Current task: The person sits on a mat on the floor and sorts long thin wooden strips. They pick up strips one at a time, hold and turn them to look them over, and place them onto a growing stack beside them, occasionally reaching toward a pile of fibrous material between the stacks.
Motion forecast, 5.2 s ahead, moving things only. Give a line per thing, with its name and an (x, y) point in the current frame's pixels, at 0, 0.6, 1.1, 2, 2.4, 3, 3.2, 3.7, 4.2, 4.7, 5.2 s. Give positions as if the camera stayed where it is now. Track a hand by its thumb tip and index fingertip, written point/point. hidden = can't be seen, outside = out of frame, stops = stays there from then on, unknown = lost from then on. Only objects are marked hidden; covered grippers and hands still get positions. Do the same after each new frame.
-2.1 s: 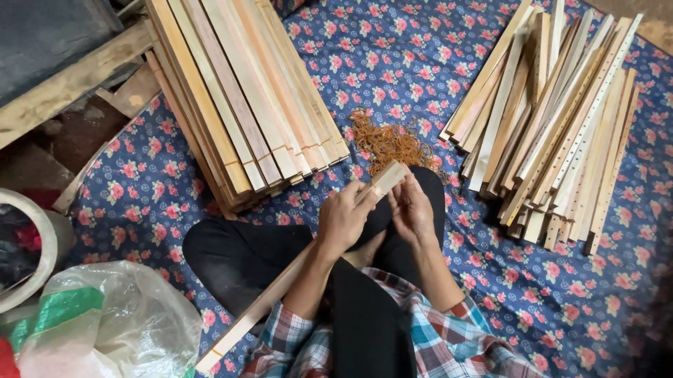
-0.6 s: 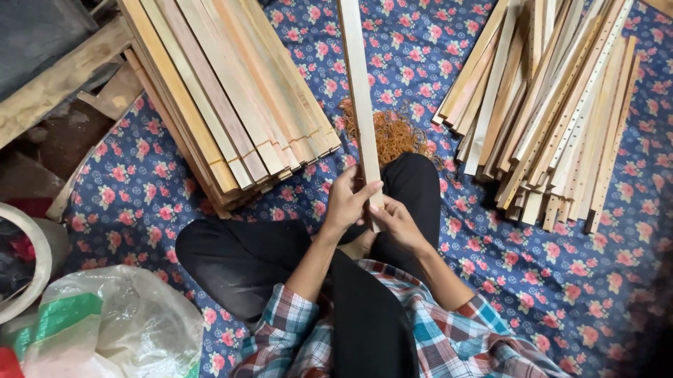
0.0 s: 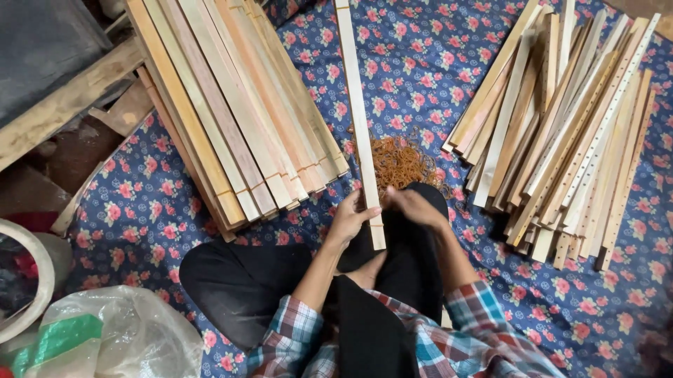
banded pair of pale wooden strips: (360, 118) (345, 97) (340, 83) (303, 74) (300, 74) (313, 85) stops
yellow-brown wooden strip: (490, 73) (490, 73) (490, 73) (490, 73) (490, 73) (499, 72) (496, 77) (447, 123) (425, 124) (404, 152) (353, 205)
cream wooden strip: hidden hidden hidden hidden hidden (512, 47) (512, 47) (512, 47) (496, 70) (424, 145) (361, 224)
left hand: (383, 212)/(374, 193) (378, 176)/(365, 163) (379, 161)/(365, 150) (366, 145)/(343, 141) (367, 150)/(348, 146) (427, 172)/(423, 167) (442, 166)/(439, 162) (441, 156)/(441, 150) (415, 152)/(418, 155) (406, 195)/(399, 187) (299, 276)/(310, 251)
right hand: (388, 190)/(385, 209) (378, 166)/(375, 163) (378, 156)/(370, 148) (349, 148)/(346, 146) (356, 161)/(356, 161) (451, 145)/(471, 143) (449, 148)/(470, 147) (448, 162)/(444, 178) (451, 126)/(456, 136) (389, 219)/(395, 225) (410, 171)/(407, 156)

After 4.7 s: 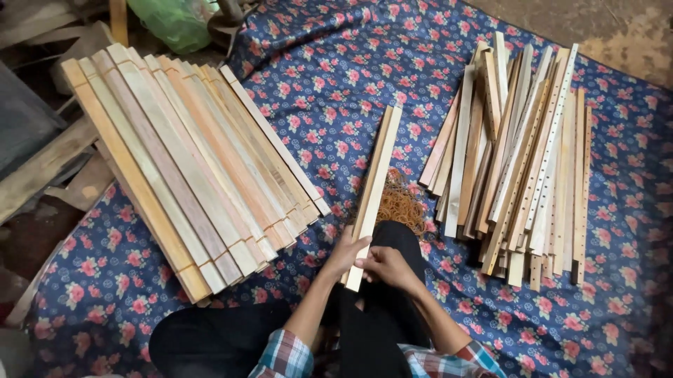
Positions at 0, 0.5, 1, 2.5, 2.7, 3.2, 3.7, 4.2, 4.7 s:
yellow-brown wooden strip: (367, 193) (319, 266) (280, 303) hidden hidden hidden hidden hidden hidden
cream wooden strip: (375, 198) (323, 288) (283, 327) (285, 325) (282, 320) (259, 335) (255, 338) (250, 345) (240, 366)
left hand: (372, 239)/(365, 230) (273, 340)/(283, 310) (303, 303)/(291, 278) (325, 302)/(305, 273) (360, 247)/(345, 229) (343, 240)/(340, 239) (333, 241)/(329, 241) (337, 252)/(334, 250) (339, 272)/(339, 267)
right hand: (359, 264)/(366, 268) (371, 217)/(367, 201) (329, 256)/(334, 250) (356, 245)/(354, 247) (355, 249)/(354, 251) (367, 227)/(363, 227) (351, 197)/(354, 195) (372, 222)/(368, 208) (354, 251)/(347, 221)

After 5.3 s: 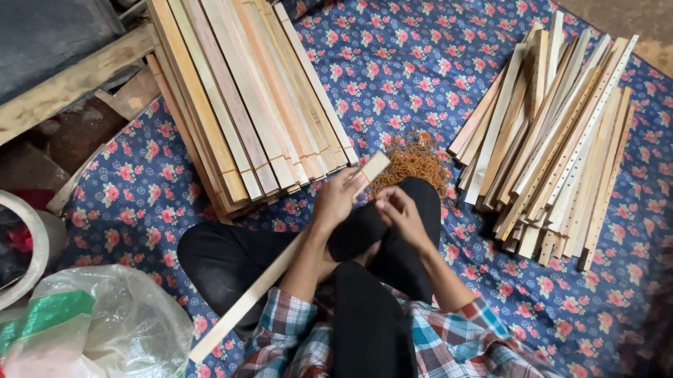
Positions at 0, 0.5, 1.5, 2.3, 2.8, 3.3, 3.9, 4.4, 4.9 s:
yellow-brown wooden strip: hidden hidden hidden (354, 129) (388, 148) (328, 213) (316, 233) (306, 231) (311, 220)
cream wooden strip: (289, 257) (303, 275) (265, 113) (367, 129) hidden hidden hidden hidden hidden
left hand: (364, 179)/(361, 173) (373, 199)/(372, 187) (367, 245)/(368, 219) (386, 113)/(379, 121) (364, 187)/(351, 163) (327, 226)/(322, 206) (399, 179)/(391, 191) (377, 174)/(368, 185) (380, 164)/(374, 172)
right hand: (377, 204)/(378, 197) (401, 190)/(404, 168) (372, 247)/(373, 244) (369, 232)/(352, 221) (446, 141)/(441, 122) (433, 135)/(435, 121) (429, 156)/(425, 150) (386, 148)/(390, 147) (400, 165)/(401, 161)

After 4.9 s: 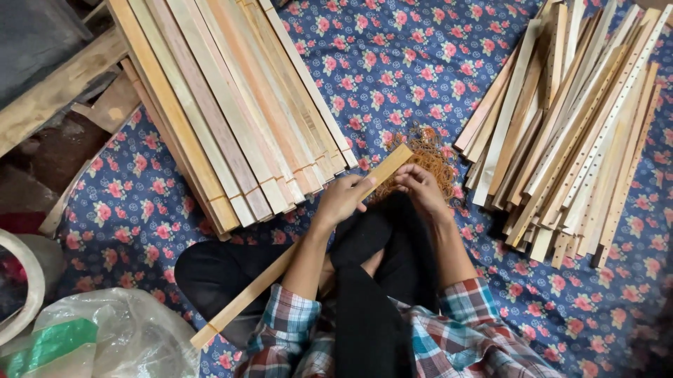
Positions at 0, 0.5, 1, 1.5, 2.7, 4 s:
yellow-brown wooden strip: (302, 247) (302, 257) (295, 269) (284, 279) (207, 317) (364, 133)
left hand: (373, 184)/(368, 188) (374, 195)/(376, 195) (377, 213)/(375, 214) (363, 201)/(353, 210) (358, 254)/(342, 255) (404, 193)/(407, 160)
right hand: (397, 176)/(398, 171) (395, 194)/(399, 172) (390, 190)/(391, 163) (373, 256)/(384, 257) (381, 228)/(377, 218) (376, 250)/(371, 241)

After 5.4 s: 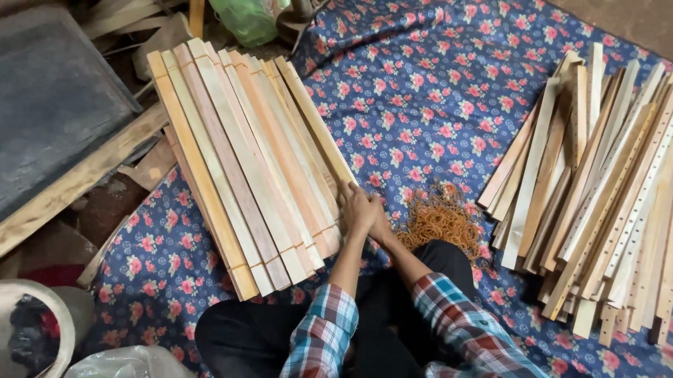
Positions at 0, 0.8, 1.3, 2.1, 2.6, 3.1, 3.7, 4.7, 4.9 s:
light tan wooden strip: hidden hidden hidden (515, 154) (482, 196) (473, 203) (369, 272) (330, 313) (331, 313)
grey-white wooden strip: (531, 172) (531, 172) (531, 172) (531, 172) (524, 162) (476, 195) hidden hidden hidden
left hand: (377, 196)/(350, 184) (378, 189)/(350, 184) (399, 240)/(386, 225) (478, 229)/(467, 221) (476, 233)/(472, 233) (474, 247)/(464, 233) (292, 324)/(298, 301) (321, 327)/(315, 303) (320, 329)/(316, 305)
right hand: (356, 204)/(361, 183) (351, 211)/(353, 186) (471, 216)/(472, 212) (467, 237)/(479, 237) (500, 244)/(518, 235) (450, 268)/(461, 264) (470, 215)/(512, 190) (429, 242)/(454, 217) (432, 240)/(452, 217)

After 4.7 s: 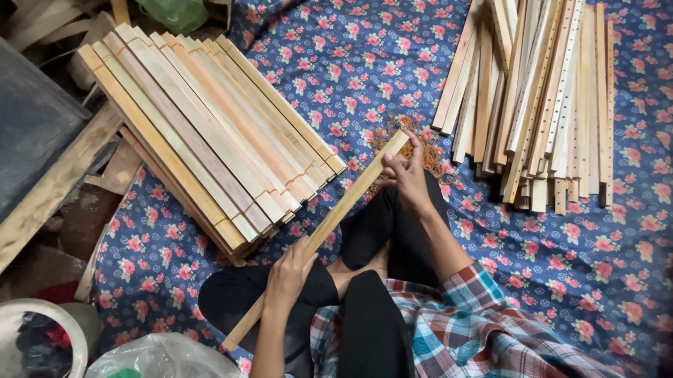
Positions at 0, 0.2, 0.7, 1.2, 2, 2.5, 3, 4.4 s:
light tan wooden strip: (317, 239) (317, 240) (312, 252) (313, 255) (306, 260) (298, 269) (299, 270) (276, 291)
left hand: (312, 256)/(302, 236) (312, 257)/(303, 237) (380, 175)/(376, 179) (380, 182)/(374, 188) (375, 192)/(374, 195) (367, 202)/(366, 202) (372, 207)/(371, 206) (352, 215)/(354, 205)
right hand: (388, 155)/(406, 131) (390, 154)/(404, 131) (385, 165)/(402, 142) (423, 150)/(425, 147) (414, 162)/(412, 156) (406, 179)/(404, 174) (389, 186)/(385, 150) (384, 181)/(384, 165)

